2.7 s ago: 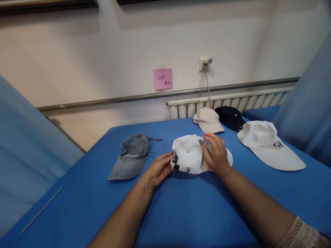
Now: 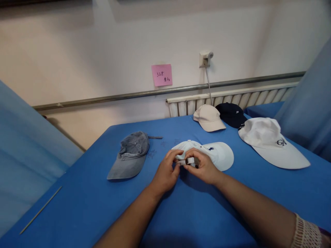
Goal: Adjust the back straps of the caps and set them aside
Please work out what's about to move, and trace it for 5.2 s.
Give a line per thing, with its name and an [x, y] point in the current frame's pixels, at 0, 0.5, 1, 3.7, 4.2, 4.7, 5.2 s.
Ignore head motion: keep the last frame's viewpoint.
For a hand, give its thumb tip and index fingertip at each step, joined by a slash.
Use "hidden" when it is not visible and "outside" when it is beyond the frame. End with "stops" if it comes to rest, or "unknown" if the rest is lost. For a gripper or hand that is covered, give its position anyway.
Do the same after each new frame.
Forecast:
pale blue baseball cap: [204, 151] [196, 159] [189, 158] [127, 154] stops
white CK logo cap: [271, 141] [271, 141] [271, 141] [271, 141] [247, 133] [192, 150] [191, 149]
left hand: [180, 165]/[184, 153] [154, 156]/[158, 145] [167, 153]/[166, 146] [184, 168]/[189, 163] [186, 168]/[188, 159] [171, 156]/[174, 153] [172, 159]/[174, 154]
right hand: [186, 165]/[187, 161] [211, 140]/[213, 137] [208, 144]/[207, 146] unknown

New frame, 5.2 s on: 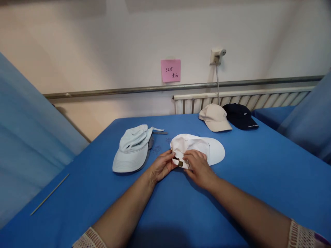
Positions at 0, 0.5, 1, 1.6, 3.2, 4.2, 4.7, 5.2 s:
white CK logo cap: [197, 147] [199, 145] [198, 146] [199, 146] [194, 152] [187, 132] [138, 124] [129, 147]
left hand: [177, 155]/[179, 151] [188, 168]/[187, 165] [178, 154]/[175, 157] [183, 166]/[184, 165] [164, 163]/[172, 155] [176, 152]/[176, 150] [128, 145]/[128, 140] [109, 165]/[102, 162]
right hand: [187, 169]/[183, 161] [191, 165]/[187, 161] [190, 161]/[190, 162] [184, 168]/[183, 163] unknown

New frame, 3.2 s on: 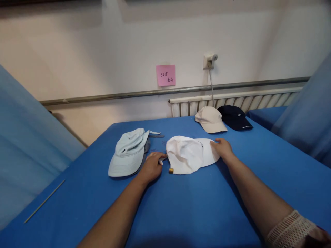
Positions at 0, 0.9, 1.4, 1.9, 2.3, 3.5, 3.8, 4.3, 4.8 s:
white CK logo cap: [190, 154] [182, 134] [133, 128] [126, 151] stops
beige baseball cap: [210, 119] [210, 119] [210, 119] [210, 119] [210, 119] [196, 155] [195, 154] [199, 149] [199, 148]
left hand: [160, 167]/[168, 158] [172, 155]/[172, 153] [124, 149]/[123, 144] [105, 170]/[98, 167] [163, 156]/[163, 148] [175, 155]/[180, 155] [176, 157]/[179, 154] [171, 154]/[169, 149] [188, 169]/[192, 166]

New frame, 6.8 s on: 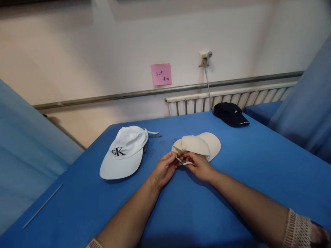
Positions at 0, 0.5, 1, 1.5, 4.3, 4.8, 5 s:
beige baseball cap: [197, 147] [197, 146] [196, 145] [192, 153] [120, 152] stops
dark navy baseball cap: [231, 114] [231, 114] [231, 114] [231, 114] [229, 113] [209, 122] [185, 140]
left hand: [178, 155]/[181, 157] [184, 162]/[184, 157] [162, 157]/[166, 151] [173, 161]/[172, 157] [188, 164]/[193, 161] [180, 154]/[181, 152] [161, 146]/[171, 147]
right hand: [186, 165]/[181, 159] [184, 167]/[184, 161] [188, 167]/[189, 162] [213, 139]/[216, 137] [234, 120]/[238, 118] [224, 134]/[227, 132] [213, 145]/[214, 143]

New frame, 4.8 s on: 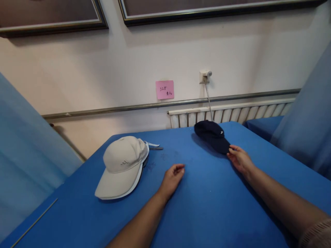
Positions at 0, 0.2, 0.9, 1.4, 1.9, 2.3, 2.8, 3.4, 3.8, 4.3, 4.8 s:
dark navy baseball cap: [212, 136] [189, 156] [194, 162] [201, 158] [199, 162] [197, 164] [197, 164] [196, 165] [196, 166] [196, 165] [194, 165]
left hand: [182, 170]/[184, 167] [163, 160]/[173, 162] [173, 167]/[177, 167] [170, 165]/[174, 162] [187, 183]/[190, 178] [177, 174]/[176, 173] [189, 180]/[187, 176] [184, 178]/[185, 180] [176, 168]/[176, 166] [183, 178]/[185, 177] [173, 174]/[174, 171]
right hand: [228, 149]/[231, 147] [217, 161]/[218, 158] [184, 180]/[179, 167] [193, 172]/[188, 162] [190, 181]/[183, 167] [188, 180]/[183, 167] [187, 179]/[184, 171] [185, 182]/[181, 169] [185, 177]/[182, 169] [186, 178]/[183, 171] [188, 178]/[186, 172]

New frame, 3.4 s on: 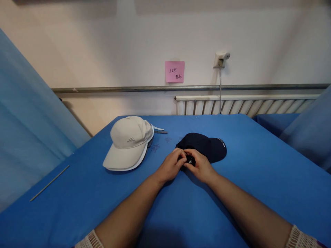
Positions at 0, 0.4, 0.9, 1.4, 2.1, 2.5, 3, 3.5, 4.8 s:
dark navy baseball cap: [202, 146] [202, 147] [203, 145] [201, 145] [202, 147] [184, 145] [186, 142] [193, 134] [126, 126]
left hand: [186, 160]/[186, 161] [179, 149]/[179, 148] [185, 160]/[186, 159] [175, 155]/[176, 152] [188, 158]/[186, 149] [163, 148]/[164, 137] [159, 146]/[160, 138] [172, 151]/[172, 149] [107, 140]/[103, 135]
right hand: [186, 163]/[184, 152] [186, 159]/[185, 151] [188, 160]/[186, 153] [191, 159]/[189, 154] [186, 168]/[180, 156] [208, 143]/[209, 142] [208, 145]/[206, 143] [209, 144]/[207, 139] [192, 156]/[192, 154]

